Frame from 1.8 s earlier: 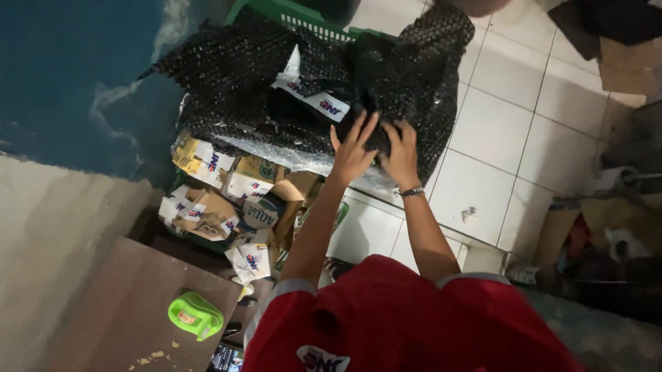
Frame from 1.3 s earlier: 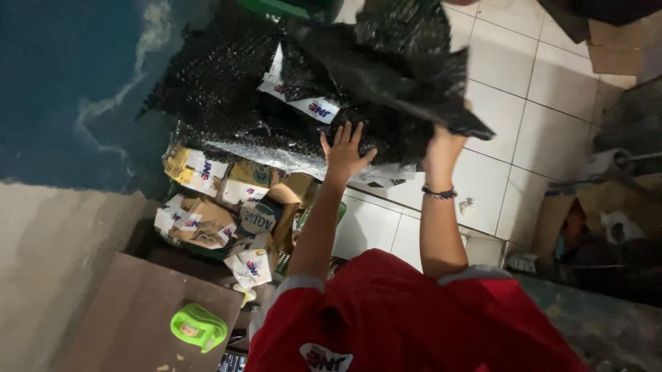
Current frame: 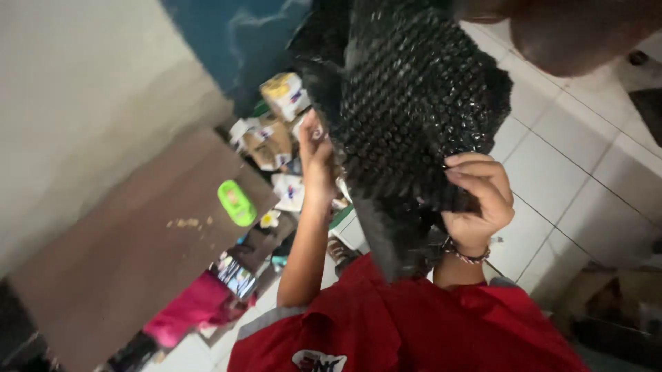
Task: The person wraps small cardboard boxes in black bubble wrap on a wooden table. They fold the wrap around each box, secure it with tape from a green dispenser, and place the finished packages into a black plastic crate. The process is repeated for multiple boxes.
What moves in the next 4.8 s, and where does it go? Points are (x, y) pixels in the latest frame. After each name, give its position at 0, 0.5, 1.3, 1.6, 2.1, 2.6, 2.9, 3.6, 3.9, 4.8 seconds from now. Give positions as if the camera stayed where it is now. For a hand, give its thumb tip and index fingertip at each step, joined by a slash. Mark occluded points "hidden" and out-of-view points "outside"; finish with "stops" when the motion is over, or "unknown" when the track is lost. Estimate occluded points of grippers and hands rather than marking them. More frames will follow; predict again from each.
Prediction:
black bubble wrap sheet: (409, 124) (333, 227) (252, 323) (225, 306) (211, 295) (188, 306) (184, 288) (170, 279) (187, 274) (176, 263)
left hand: (330, 146)/(313, 116) (285, 274)/(268, 241) (153, 368)/(155, 355) (96, 371)/outside (95, 367)/(92, 371) outside/(24, 368) (31, 335)/(11, 324) (171, 265)/(153, 258) (243, 262)/(223, 250) (227, 256)/(209, 241)
right hand: (436, 195)/(453, 174) (287, 288)/(281, 285) (264, 279)/(246, 265) (254, 230)/(248, 217) (224, 231)/(227, 219) (207, 233)/(211, 219) (179, 214)/(184, 202) (201, 205)/(198, 187) (232, 239)/(247, 237) (218, 214)/(211, 199)

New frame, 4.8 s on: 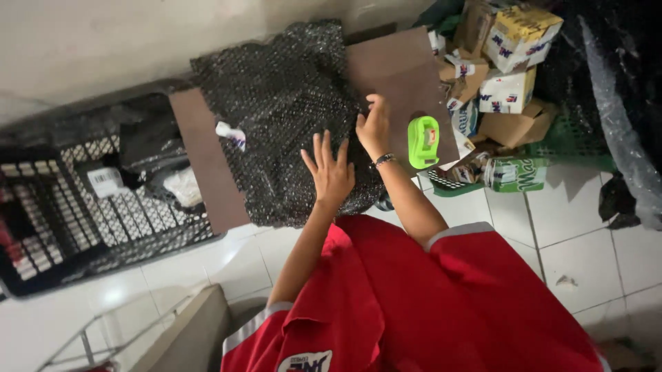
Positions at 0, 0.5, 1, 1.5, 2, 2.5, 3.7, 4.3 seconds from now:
plain brown cardboard box: (519, 124) (519, 124) (519, 124) (519, 124) (576, 136) (575, 134) (615, 164) (435, 163)
left hand: (351, 165)/(345, 140) (362, 190)/(353, 167) (451, 211)/(456, 193) (536, 186)/(543, 171) (547, 146)/(534, 137) (540, 138)/(519, 130) (544, 165)/(532, 141) (401, 174)/(380, 152)
right hand: (361, 113)/(369, 95) (367, 157)/(370, 146) (461, 195)/(465, 188) (535, 175)/(540, 166) (563, 142)/(567, 144) (579, 130)/(594, 117) (612, 194)/(600, 191) (485, 169)/(488, 157)

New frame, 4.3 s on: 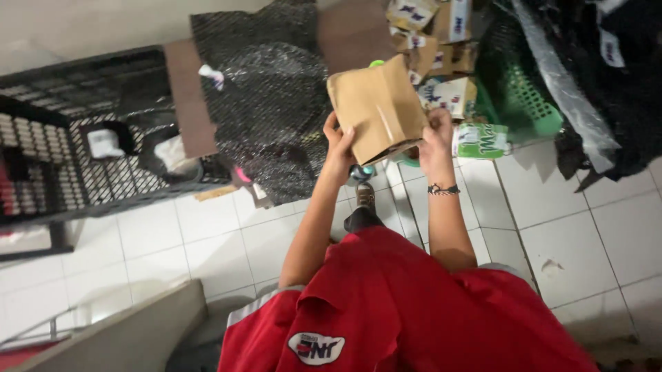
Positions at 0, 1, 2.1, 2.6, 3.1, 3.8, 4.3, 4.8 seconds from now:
black bubble wrap sheet: (269, 98) (269, 98) (279, 96) (270, 92) (276, 119) (278, 106) (281, 109) (274, 95)
plain brown cardboard box: (378, 110) (279, 83) (275, 64) (278, 69) (282, 82) (296, 128) hidden hidden
left hand: (350, 127)/(335, 115) (249, 97)/(240, 99) (295, 93)/(284, 60) (296, 106)/(288, 64) (305, 131)/(296, 88) (310, 155)/(311, 131) (315, 150)/(302, 119) (308, 126)/(293, 102)
right hand: (429, 125)/(433, 116) (305, 68)/(298, 52) (312, 36)/(310, 32) (314, 11)/(303, 15) (275, 45)/(276, 40) (293, 107)/(286, 80) (300, 106)/(255, 45) (288, 73)/(247, 50)

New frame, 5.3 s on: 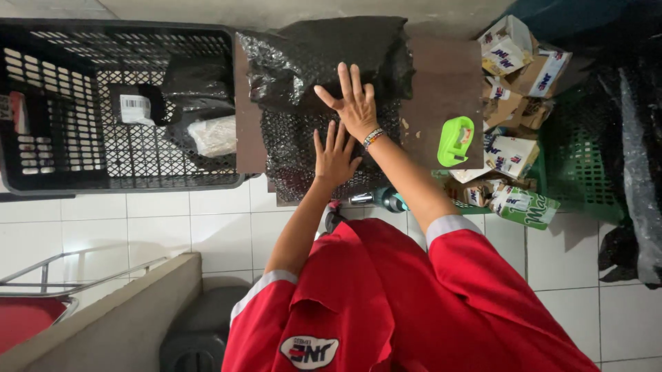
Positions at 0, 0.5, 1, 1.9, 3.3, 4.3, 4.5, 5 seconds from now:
black bubble wrap sheet: (323, 103) (322, 98) (318, 100) (330, 91) (331, 96) (333, 79) (333, 78) (338, 81)
left hand: (360, 158)/(353, 130) (356, 152)/(349, 131) (358, 156)/(348, 135) (356, 163)/(352, 133) (329, 163)/(337, 135) (337, 107)/(331, 107) (336, 107)/(327, 106) (331, 87)/(328, 79)
right hand: (348, 93)/(320, 87) (333, 111)/(317, 98) (330, 122)/(325, 116) (345, 86)/(328, 76) (344, 98)/(324, 77) (357, 94)/(343, 73) stops

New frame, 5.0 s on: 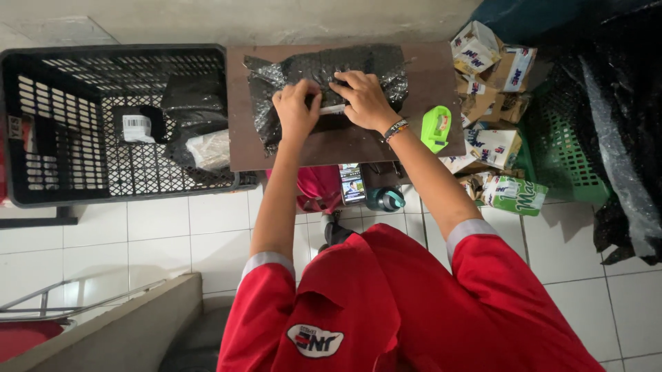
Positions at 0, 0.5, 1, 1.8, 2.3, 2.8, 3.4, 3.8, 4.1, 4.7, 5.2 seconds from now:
black bubble wrap sheet: (326, 91) (331, 89) (339, 92) (354, 86) (350, 91) (346, 89) (343, 120) (345, 118) (347, 115) (371, 105) (380, 102)
left hand: (320, 97)/(317, 90) (338, 66)/(331, 40) (322, 110)/(323, 41) (345, 122)/(333, 81) (333, 94)/(322, 88) (332, 91)/(316, 28) (326, 107)/(333, 78) (325, 107)/(333, 97) (324, 104)/(336, 98) (371, 138)/(367, 105) (378, 134)/(373, 101)
right hand: (350, 104)/(332, 85) (361, 131)/(373, 126) (369, 113)/(385, 95) (362, 124)/(377, 81) (365, 96)/(375, 93) (366, 90)/(396, 33) (366, 107)/(364, 79) (369, 107)/(369, 102) (372, 102)/(367, 103) (404, 86)/(413, 79) (414, 97)/(427, 88)

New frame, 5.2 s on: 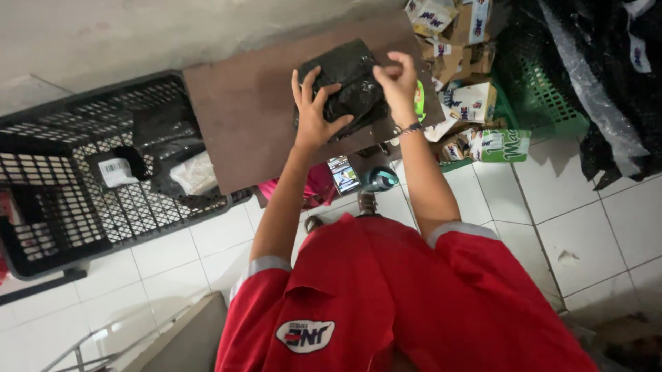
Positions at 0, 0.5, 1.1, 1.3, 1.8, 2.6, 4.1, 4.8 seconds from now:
left hand: (351, 119)/(336, 88) (352, 118)/(340, 85) (353, 117)/(341, 83) (353, 118)/(341, 84) (355, 116)/(343, 82) (356, 117)/(343, 84) (353, 122)/(340, 90) (352, 135)/(308, 104)
right hand: (377, 73)/(388, 60) (409, 115)/(410, 114) (406, 113)/(406, 117) (407, 113)/(407, 116) (406, 118)/(438, 100) (404, 128)/(427, 111) (353, 85)/(363, 69) (370, 128)/(393, 88)

